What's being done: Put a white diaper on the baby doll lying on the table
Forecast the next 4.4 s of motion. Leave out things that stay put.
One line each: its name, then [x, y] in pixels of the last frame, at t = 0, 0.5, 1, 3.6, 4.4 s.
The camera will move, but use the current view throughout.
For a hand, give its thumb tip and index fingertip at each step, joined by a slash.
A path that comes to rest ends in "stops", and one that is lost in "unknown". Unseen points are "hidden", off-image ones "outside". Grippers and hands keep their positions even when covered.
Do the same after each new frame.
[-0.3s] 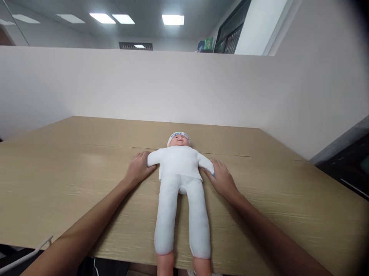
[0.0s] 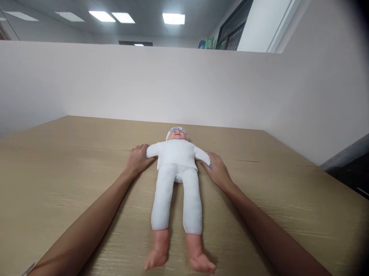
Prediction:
baby doll in white outfit: [178, 166] [179, 154] stops
left hand: [155, 156]/[150, 149] [159, 146]/[154, 142] [156, 149]/[150, 140] unknown
right hand: [202, 160]/[203, 155] [199, 149]/[201, 145] [202, 152]/[207, 144] unknown

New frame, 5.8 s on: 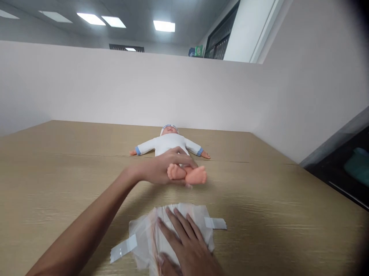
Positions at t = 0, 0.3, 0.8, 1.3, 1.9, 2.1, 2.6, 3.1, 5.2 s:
baby doll in white outfit: [172, 150] [171, 146] [170, 142] [168, 141] [170, 154] [170, 155] [169, 156] [168, 157] [169, 176]
white disposable diaper: [174, 257] [170, 231] [169, 206] [168, 185] [169, 187] [169, 187] [169, 187] [169, 187] [169, 176]
left hand: [190, 185]/[198, 176] [188, 169]/[191, 158] [185, 163]/[191, 151] [184, 161]/[189, 150] [179, 190]/[187, 173] [162, 193]/[168, 177] [139, 196]/[157, 188] [137, 197]/[158, 190] [166, 152]/[154, 162]
right hand: [162, 254]/[157, 219] [157, 211]/[156, 190] unknown

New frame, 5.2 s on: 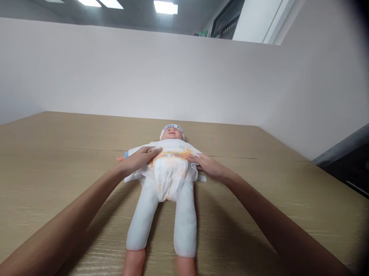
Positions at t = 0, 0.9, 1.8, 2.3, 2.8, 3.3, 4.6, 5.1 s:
white disposable diaper: [170, 176] [165, 181] [165, 181] [167, 180] [168, 181] [169, 181] [164, 180] [160, 181]
left hand: [166, 147]/[152, 158] [194, 170]/[190, 164] [191, 176]/[193, 152] [190, 176]/[193, 151] [192, 176]/[193, 151] [196, 174]/[194, 149] [138, 161]/[128, 173] [148, 148]/[141, 161]
right hand: [185, 155]/[183, 161] [196, 179]/[205, 182] [186, 159]/[194, 168] [187, 159]/[189, 169] [191, 167]/[186, 165] [202, 166]/[187, 164] [139, 177]/[144, 177] [158, 141]/[152, 156]

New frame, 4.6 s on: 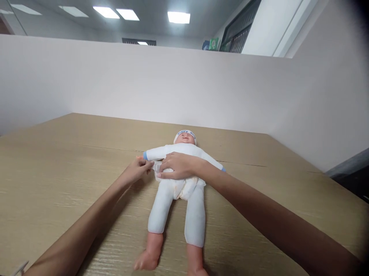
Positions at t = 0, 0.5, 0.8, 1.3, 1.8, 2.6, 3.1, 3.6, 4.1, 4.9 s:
left hand: [156, 162]/[148, 172] [167, 151]/[160, 162] [178, 154]/[172, 163] [170, 158]/[171, 157] [173, 161]/[172, 157] [176, 167]/[175, 160] [176, 167]/[177, 160] [174, 165]/[182, 159] [176, 205]/[166, 206] [180, 195]/[175, 196]
right hand: [158, 175]/[162, 176] [179, 146]/[172, 158] [175, 165]/[181, 164] [178, 157]/[185, 164] [175, 156]/[182, 164] [184, 163]/[191, 166] [184, 163]/[191, 166] [192, 166]/[197, 168] [199, 213]/[198, 216] [190, 202]/[188, 199]

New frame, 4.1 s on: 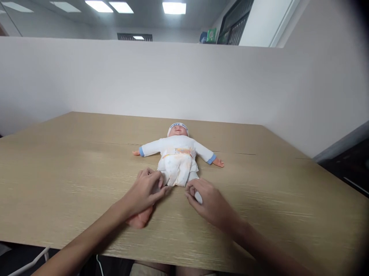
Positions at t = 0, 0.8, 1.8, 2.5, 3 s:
left hand: [170, 188]/[161, 189] [173, 179]/[169, 180] [170, 177]/[163, 171] [169, 167]/[170, 170] [169, 165]/[162, 165]
right hand: [190, 193]/[188, 195] [183, 185]/[181, 183] [186, 178]/[190, 179] [183, 174]/[181, 173] [184, 172]/[189, 180]

